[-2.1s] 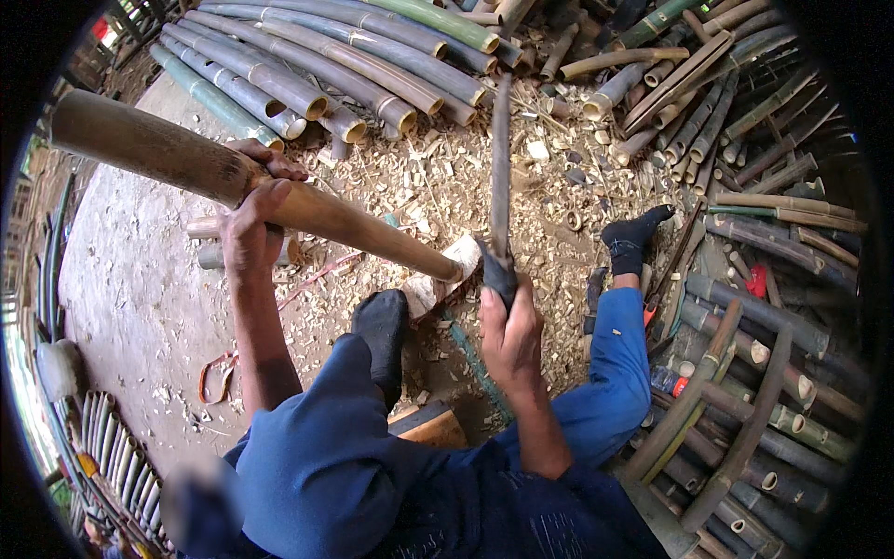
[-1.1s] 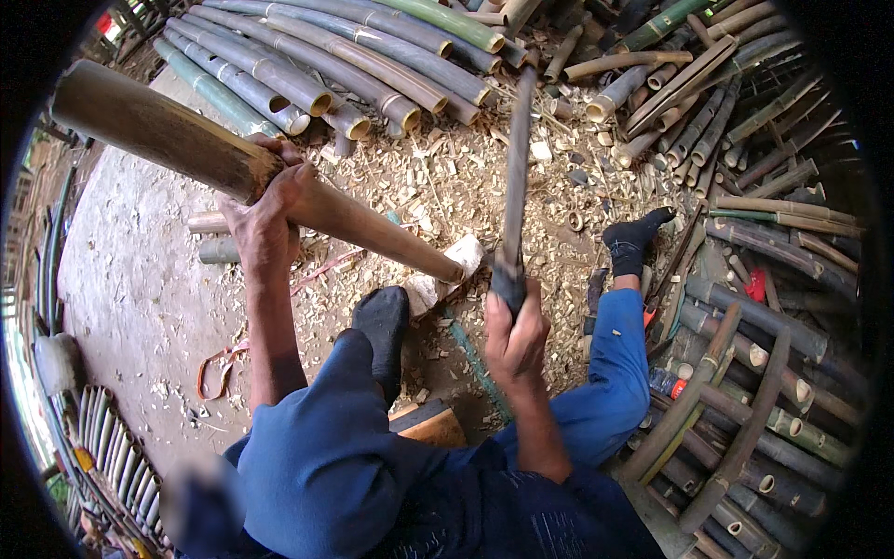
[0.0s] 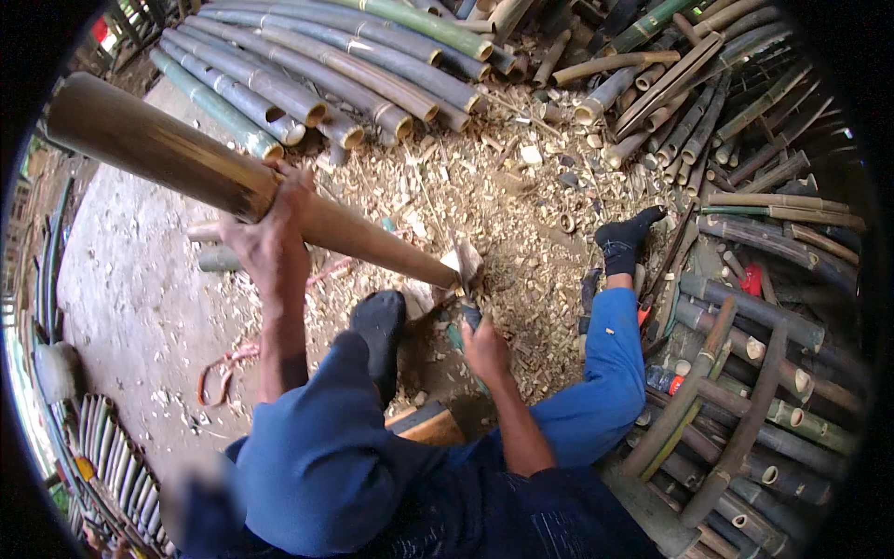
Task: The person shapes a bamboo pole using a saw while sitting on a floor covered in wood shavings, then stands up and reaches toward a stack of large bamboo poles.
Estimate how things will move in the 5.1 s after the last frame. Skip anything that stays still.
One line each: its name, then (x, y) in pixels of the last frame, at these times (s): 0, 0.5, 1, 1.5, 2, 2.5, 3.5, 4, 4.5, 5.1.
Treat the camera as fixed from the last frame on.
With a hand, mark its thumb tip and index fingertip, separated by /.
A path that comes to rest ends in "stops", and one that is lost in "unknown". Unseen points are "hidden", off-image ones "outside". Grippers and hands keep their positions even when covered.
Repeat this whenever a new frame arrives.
long tan bamboo pole: (279, 200) (278, 205) (275, 209) (278, 213) (238, 184) (237, 194) stops
machete with black handle: (462, 277) (462, 274) (465, 279) (470, 282) (473, 284) (480, 286) (468, 277) (464, 273) (459, 265) (477, 263)
short gray-green bamboo tube: (223, 259) (223, 259) (223, 259) (223, 259) (223, 259) (234, 257) (408, 242) (416, 237) stops
left hand: (303, 179)/(275, 166) (298, 182)/(280, 163) (300, 174)/(237, 177) (308, 211)/(289, 208) (235, 175)/(216, 186) (246, 248)/(233, 271) (349, 222)/(352, 222) (372, 223)/(365, 215) (375, 223)/(370, 209) (385, 223)/(371, 211)
right hand: (463, 319)/(476, 325) (467, 318)/(478, 319) (457, 331)/(474, 330) (462, 325)/(476, 325) (467, 327)/(477, 334) (474, 326)/(484, 322) (465, 321)/(478, 316) (463, 310)/(478, 302) stops

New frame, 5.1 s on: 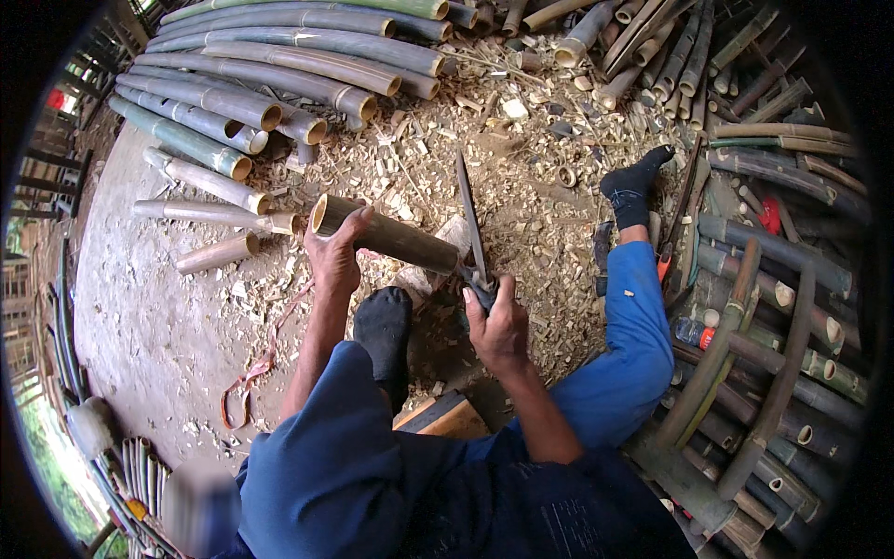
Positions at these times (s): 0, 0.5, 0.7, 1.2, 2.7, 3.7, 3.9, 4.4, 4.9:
machete with black handle: (475, 238) (460, 244) (463, 226) (475, 229) (463, 226) (476, 241) (460, 234) (483, 221) (474, 221)
left hand: (364, 213)/(348, 202) (373, 218)/(360, 204) (365, 228)/(356, 211) (351, 216)/(338, 207) (358, 229)/(341, 210) (355, 219)/(336, 209) (362, 227)/(345, 209) (358, 262)/(347, 221) (362, 241)/(341, 219)
right hand: (464, 291)/(486, 282) (466, 291)/(486, 285) (465, 283)/(485, 272) (464, 288)/(485, 272) (463, 284)/(485, 272) (461, 289)/(482, 281) (465, 285)/(486, 276) (474, 281)/(498, 269) (467, 285)/(491, 275)

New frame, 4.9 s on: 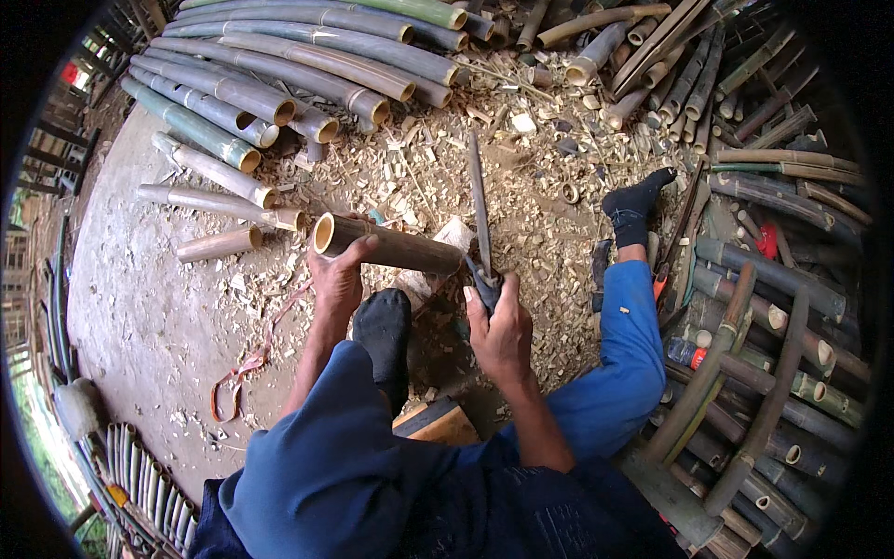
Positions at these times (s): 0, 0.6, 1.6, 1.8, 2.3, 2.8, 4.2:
machete with black handle: (482, 231) (473, 260) (527, 266) (527, 266) (527, 266) (527, 266) (463, 227)
short gray-green bamboo tube: (388, 247) (396, 253) (364, 203) (351, 226) (351, 214) (347, 206) (386, 233)
left hand: (371, 241)/(351, 217) (380, 281)/(372, 227) (361, 252)/(339, 220) (328, 262)/(311, 235) (323, 228)/(299, 206) (320, 207)/(296, 198) (358, 209)/(350, 196)
right hand: (471, 292)/(494, 285) (471, 302)/(491, 294) (700, 407)/(594, 289) (767, 521)/(777, 476) unknown

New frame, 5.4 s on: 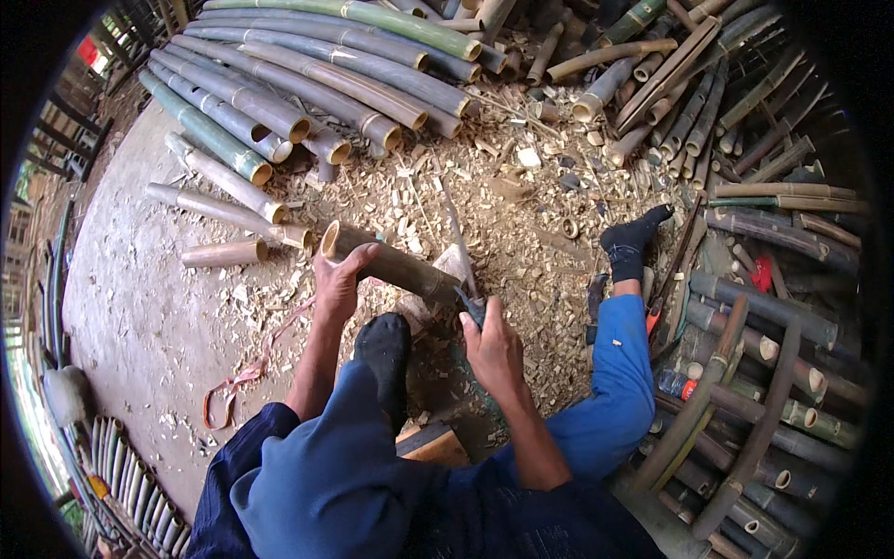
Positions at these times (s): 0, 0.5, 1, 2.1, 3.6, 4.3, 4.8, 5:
machete with black handle: (464, 266) (480, 257) (471, 275) (474, 243) (471, 248) (465, 276) (468, 273) (463, 265)
left hand: (373, 248)/(362, 234) (379, 254)/(366, 232) (383, 245)/(364, 227) (358, 286)/(355, 242) (360, 266)/(353, 240) (372, 251)/(349, 231) (380, 268)/(368, 240) (364, 253)/(352, 239)

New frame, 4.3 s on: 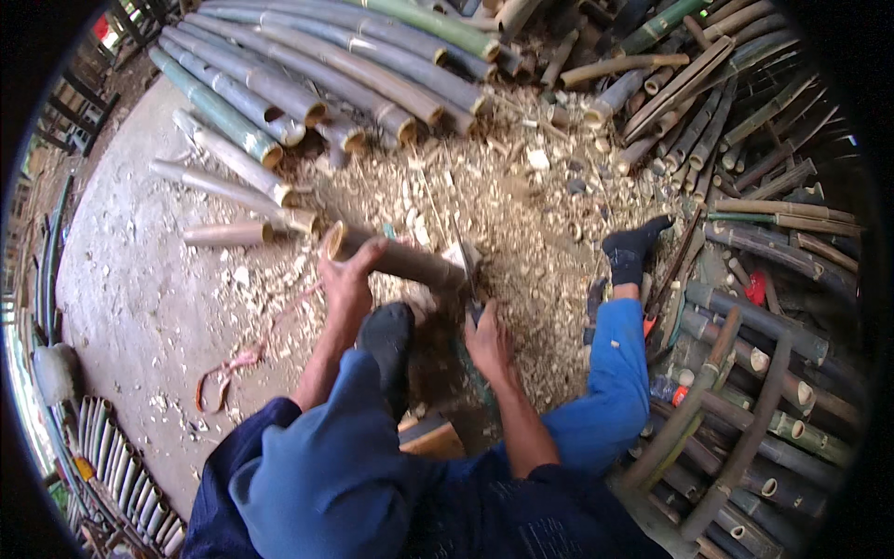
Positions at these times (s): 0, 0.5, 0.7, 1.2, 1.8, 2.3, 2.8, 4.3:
machete with black handle: (465, 273) (468, 269) (466, 260) (473, 254) (490, 241) (491, 243) (463, 273) (474, 274)
short gray-green bamboo tube: (394, 259) (404, 263) (390, 262) (395, 265) (392, 266) (397, 265) (381, 240) (293, 167)
short reddish-brown bamboo tube: (228, 235) (228, 235) (228, 235) (228, 235) (228, 235) (228, 235) (228, 235) (368, 240)
left hand: (378, 243)/(354, 222) (385, 260)/(373, 232) (369, 245)/(356, 230) (368, 261)/(360, 240) (363, 280)/(352, 240) (373, 286)/(368, 240) (369, 232)/(357, 222) (341, 232)/(342, 228)
right hand: (469, 314)/(488, 310) (470, 317)/(490, 312) (470, 312)/(490, 307) (467, 310)/(489, 303) (476, 308)/(498, 298) (476, 310)/(496, 296) (456, 318)/(469, 317) (464, 319)/(479, 317)

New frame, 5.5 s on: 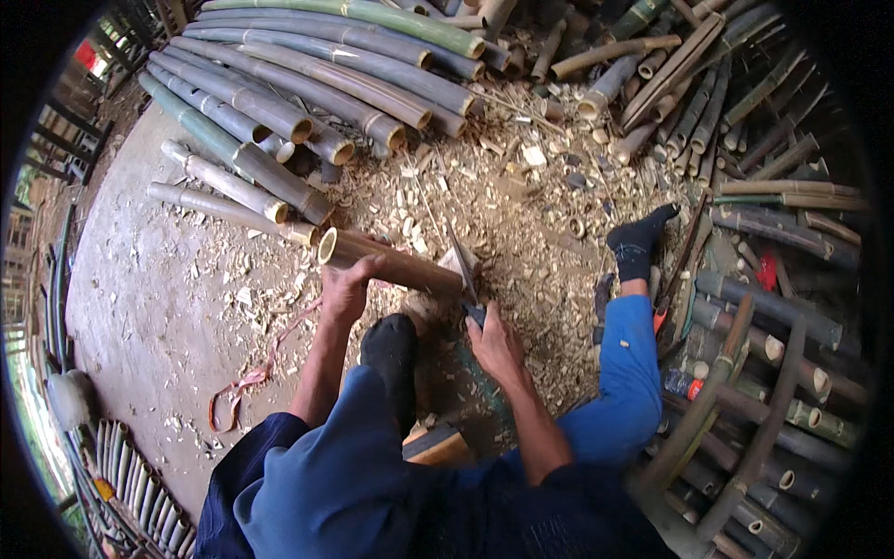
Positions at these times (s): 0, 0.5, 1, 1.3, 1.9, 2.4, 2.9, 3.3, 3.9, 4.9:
machete with black handle: (464, 273) (460, 266) (470, 270) (453, 277) (425, 283) (430, 310) (428, 306) (432, 305) (432, 286) (426, 295)
short reddish-brown bamboo tube: (391, 266) (392, 268) (377, 264) (328, 273) (358, 309) (357, 308) (354, 308) (357, 310) (356, 311) (355, 319)
left hand: (377, 256)/(366, 233) (367, 249)/(356, 236) (346, 241)/(341, 234) (286, 252)/(283, 245) (324, 292)/(315, 280) (330, 293)/(330, 284) (323, 297)/(319, 289) (327, 296)/(326, 288) (326, 302)/(322, 295) (330, 309)/(322, 295)
right hand: (471, 318)/(490, 313) (467, 318)/(486, 313) (470, 325)/(488, 316) (459, 320)/(483, 296) (436, 348)/(454, 331) (440, 346)/(459, 338) stops

